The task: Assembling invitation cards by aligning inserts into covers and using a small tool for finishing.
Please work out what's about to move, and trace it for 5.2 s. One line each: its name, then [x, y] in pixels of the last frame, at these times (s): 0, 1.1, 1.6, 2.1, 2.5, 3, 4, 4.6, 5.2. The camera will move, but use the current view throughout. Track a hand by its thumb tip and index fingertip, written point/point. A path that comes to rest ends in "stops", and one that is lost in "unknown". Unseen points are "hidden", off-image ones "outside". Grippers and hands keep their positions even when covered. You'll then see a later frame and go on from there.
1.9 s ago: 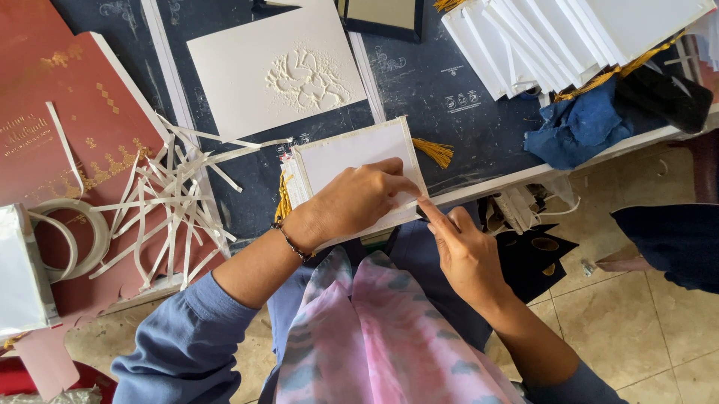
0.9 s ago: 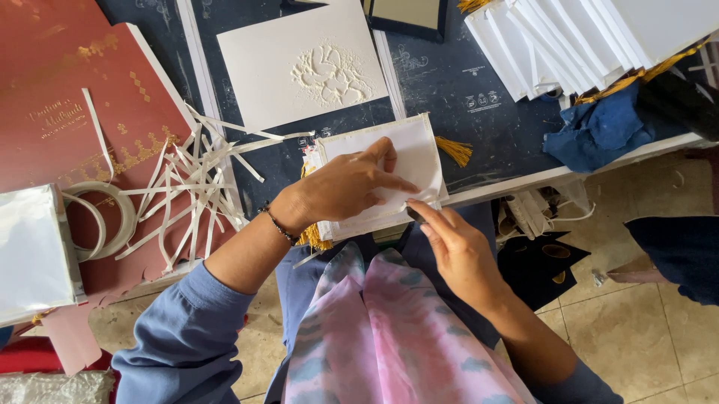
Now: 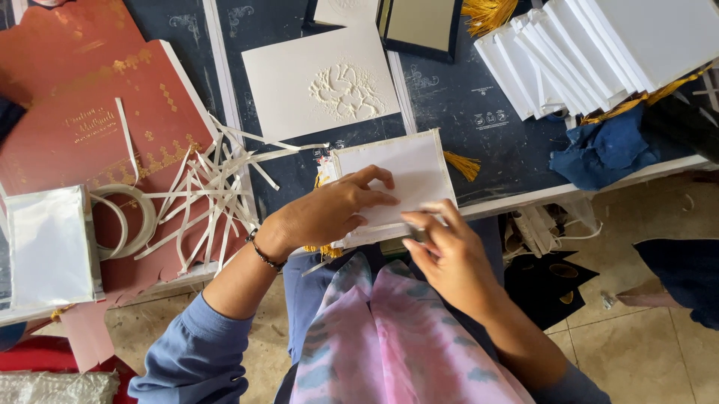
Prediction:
pink-handled craft knife: [419, 233] [398, 230] [458, 224] [484, 221] [500, 208] [489, 203] [476, 206] [502, 200] [471, 209]
thin white tape backing strip: [382, 229] [366, 231] [400, 222] [416, 218] [446, 214] [467, 207] [458, 211] [476, 204] [395, 176]
left hand: [359, 221]/[397, 203] [353, 223]/[384, 197] [351, 226]/[381, 205] [351, 224]/[381, 204] [430, 236]/[436, 211] [450, 217]/[441, 218] [457, 212]/[453, 216] [456, 223]/[448, 230] [379, 188]/[383, 199]
right hand: [408, 242]/[401, 218] [381, 229]/[381, 235] [441, 220]/[435, 216] [461, 215]/[456, 201] [468, 214]/[467, 207] [483, 213]/[473, 214] [444, 213]/[448, 212] [491, 208]/[482, 204] [447, 208]/[449, 202]

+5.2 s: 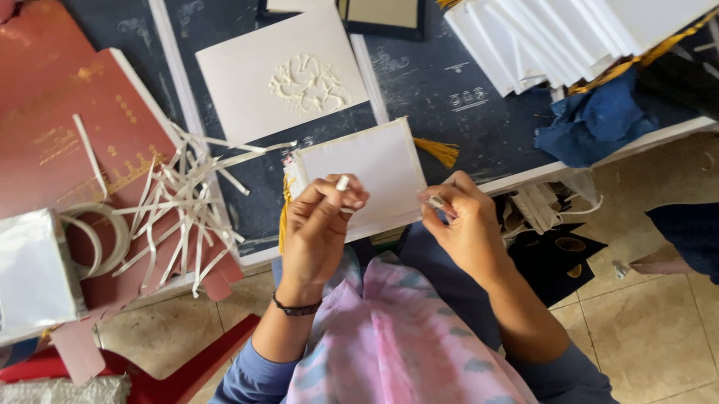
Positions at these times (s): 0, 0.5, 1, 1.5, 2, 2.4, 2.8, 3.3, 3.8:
pink-handled craft knife: [440, 206] [365, 236] [350, 239] [351, 241] [356, 240] [482, 193] [459, 141] [468, 156] [468, 156]
thin white tape backing strip: [343, 185] [281, 256] [315, 272] [293, 271] [144, 243] hidden hidden hidden hidden
left hand: [338, 193]/[343, 204] [251, 257]/[259, 265] [315, 281]/[317, 291] [287, 281]/[292, 290] [128, 251]/[138, 245] [202, 214]/[178, 189] [278, 212]/[276, 197] [274, 209]/[278, 199] [272, 209]/[278, 200]
right hand: [421, 204]/[422, 198] [374, 238]/[372, 232] [364, 241]/[342, 232] [378, 242]/[341, 231] [368, 245]/[357, 230] [476, 197]/[470, 178] [442, 132]/[450, 109] [313, 110]/[322, 74] [323, 81]/[317, 79]

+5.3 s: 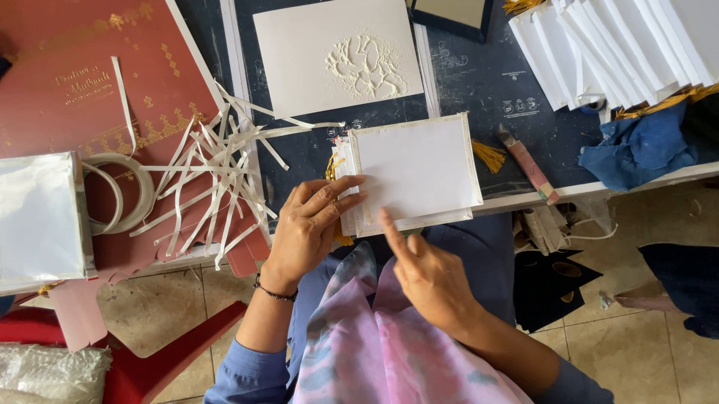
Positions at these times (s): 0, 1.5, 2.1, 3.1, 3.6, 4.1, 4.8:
right hand: [410, 256]/[382, 217] [360, 81]/[342, 50] [450, 85]/[419, 83] [462, 246]/[469, 204] [450, 243]/[457, 207] [404, 251]/[395, 218] [473, 238]/[473, 198]

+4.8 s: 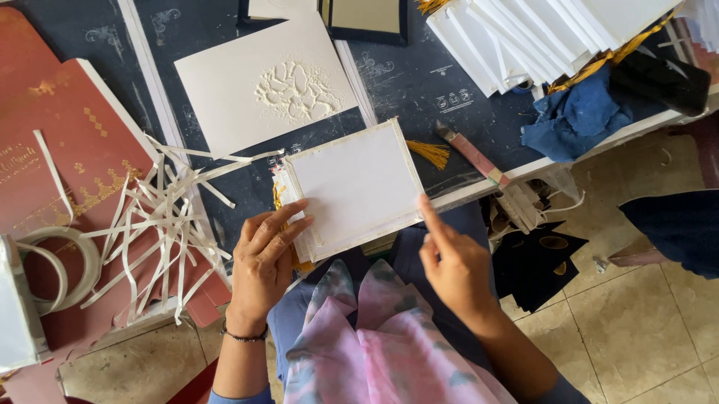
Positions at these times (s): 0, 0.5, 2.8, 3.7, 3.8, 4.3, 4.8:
pink-handled craft knife: [473, 155] [473, 155] [473, 155] [352, 260] stops
left hand: [282, 233]/[310, 219] [288, 240]/[302, 217] [335, 266]/[309, 209] [321, 254]/[315, 238] stops
right hand: [430, 238]/[418, 200] [424, 174]/[420, 150] unknown

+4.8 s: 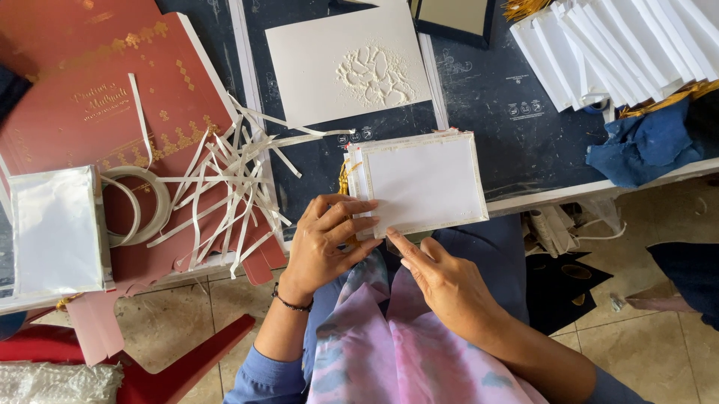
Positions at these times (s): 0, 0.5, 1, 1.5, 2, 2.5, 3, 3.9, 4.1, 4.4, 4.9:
pink-handled craft knife: [402, 251] [403, 253] [404, 249] [404, 249] [408, 251] [414, 251] [413, 252] [417, 241] [421, 240] [429, 236] [499, 230]
thin white tape backing strip: [435, 226] [435, 226] [435, 226] [435, 226] [435, 226] [435, 226] [435, 226] [401, 235] [406, 235] [413, 233] [435, 229]
left hand: [381, 237]/[374, 224] [382, 236]/[374, 224] [383, 236]/[378, 227] [383, 238]/[381, 232] [384, 240]/[379, 232] [381, 245]/[379, 233] [382, 241]/[379, 232] [384, 245]/[377, 240] stops
right hand: [408, 265]/[392, 232] [411, 266]/[393, 234] [408, 261]/[389, 232] [403, 255]/[382, 227] [406, 255]/[384, 229] [411, 253]/[389, 225] [416, 265]/[404, 231] [403, 238]/[408, 231] [411, 234]/[415, 233] [427, 230]/[431, 224] [488, 220]/[485, 220]

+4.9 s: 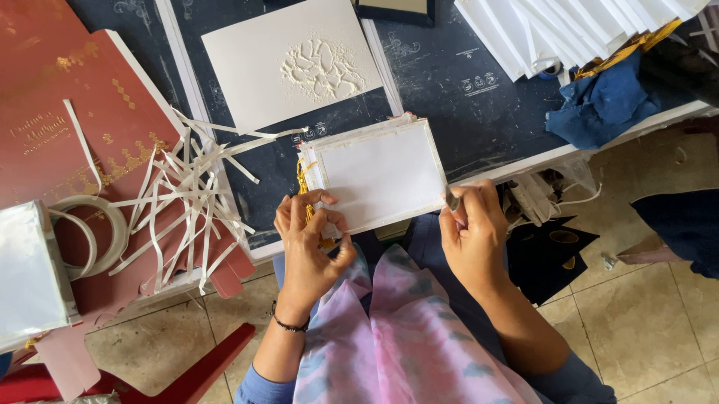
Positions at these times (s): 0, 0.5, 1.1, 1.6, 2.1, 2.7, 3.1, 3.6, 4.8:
pink-handled craft knife: [457, 210] [469, 204] [477, 188] [471, 184] [469, 203] [460, 208] [473, 191] [465, 199] [366, 228]
thin white tape backing strip: [395, 218] [398, 212] [426, 195] [437, 190] [433, 201] [436, 201] [430, 200] [431, 199] [310, 256]
left hand: [349, 243]/[344, 234] [348, 239]/[339, 230] [428, 221]/[425, 182] [439, 190]/[429, 198] [442, 192]/[428, 201] [442, 194]/[430, 205] [440, 206]/[426, 207] [438, 196]/[427, 210] [292, 261]/[302, 276]
right hand: [451, 201]/[446, 201] [450, 189]/[447, 189] [452, 190]/[443, 184] [442, 187]/[438, 183] [434, 208]/[445, 198] [430, 198]/[443, 196] [481, 195]/[462, 184] [467, 204]/[456, 197] [371, 227]/[360, 220]

